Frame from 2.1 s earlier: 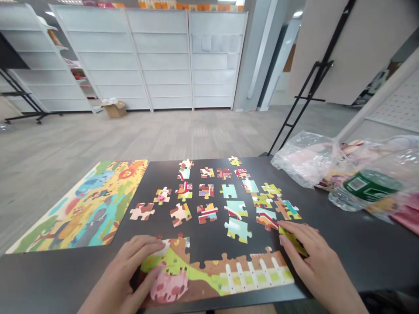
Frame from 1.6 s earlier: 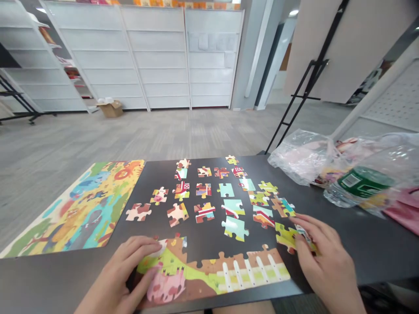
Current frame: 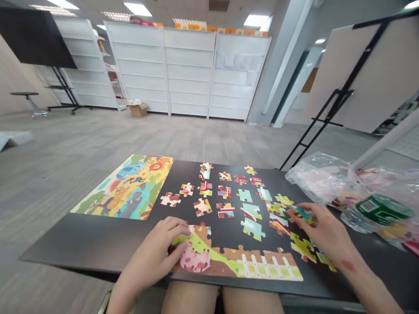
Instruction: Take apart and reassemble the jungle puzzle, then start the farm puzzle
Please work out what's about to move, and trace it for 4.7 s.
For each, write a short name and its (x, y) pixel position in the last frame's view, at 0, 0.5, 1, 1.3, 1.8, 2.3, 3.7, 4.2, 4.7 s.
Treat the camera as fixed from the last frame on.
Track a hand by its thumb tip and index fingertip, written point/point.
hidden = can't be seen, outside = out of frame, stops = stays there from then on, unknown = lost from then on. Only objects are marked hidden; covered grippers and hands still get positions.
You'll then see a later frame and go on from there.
teal and brown farmer puzzle piece: (303, 215) (219, 232) (219, 234) (219, 235) (215, 234) stops
green grass puzzle piece: (304, 247) (304, 247) (304, 247) (304, 247) (304, 247) (304, 247) (301, 248) (295, 236) (295, 236)
brown and orange puzzle piece: (327, 260) (327, 260) (327, 260) (327, 260) (327, 260) (327, 260) (327, 260) (327, 260) (327, 249)
left hand: (184, 240)/(192, 239) (185, 240)/(192, 239) (187, 240)/(193, 240) (187, 244)/(193, 236) (184, 240)/(189, 231) (181, 243)/(184, 231) (182, 246)/(184, 234) unknown
right hand: (294, 214)/(298, 208) (225, 235)/(215, 225) (222, 239)/(218, 237) (220, 239)/(218, 234) (289, 236)/(278, 233) (293, 235)/(281, 234) (315, 260)/(311, 241) (334, 245)/(322, 228) (321, 251)/(315, 231)

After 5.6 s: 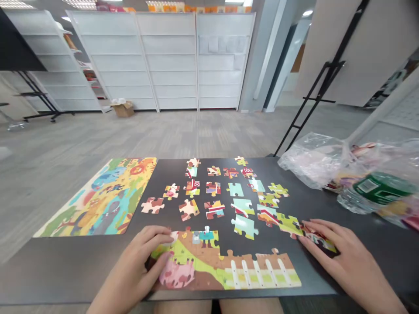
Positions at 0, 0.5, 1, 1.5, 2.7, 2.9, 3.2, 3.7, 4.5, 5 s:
green grass puzzle piece: (289, 225) (289, 223) (293, 219) (294, 216) stops
brown and orange puzzle piece: (319, 240) (315, 228) (324, 231) stops
pale blue sky puzzle piece: (244, 227) (244, 227) (244, 227) (244, 227) (244, 227) (244, 227) (244, 227) (256, 226) stops
left hand: (169, 251)/(173, 242) (169, 251)/(173, 242) (168, 251)/(173, 245) (169, 254)/(173, 242) (166, 250)/(173, 239) (166, 252)/(174, 240) (167, 251)/(174, 239) (177, 200)/(181, 201) (181, 194)/(187, 184) (195, 195)/(196, 178)
right hand: (303, 239)/(303, 226) (305, 237)/(296, 223) (307, 234)/(301, 220) (309, 234)/(302, 218) (288, 262)/(293, 254) (298, 263)/(293, 249) (262, 267)/(248, 237) (282, 231)/(264, 222) (276, 226)/(267, 215) (275, 225)/(270, 211)

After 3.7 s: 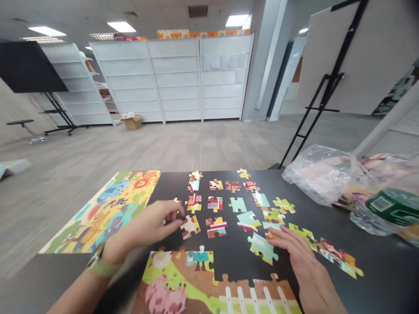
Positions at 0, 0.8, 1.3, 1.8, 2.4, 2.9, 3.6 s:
left hand: (180, 217)/(183, 218) (183, 210)/(190, 200) (198, 210)/(199, 192) (190, 192)/(188, 195) (190, 200)/(191, 196) (190, 202)/(192, 202) (189, 202)/(191, 202)
right hand: (290, 256)/(270, 244) (284, 249)/(274, 235) (283, 248)/(277, 231) (282, 248)/(273, 237) (282, 249)/(272, 240) (296, 257)/(277, 241) (282, 187)/(272, 185)

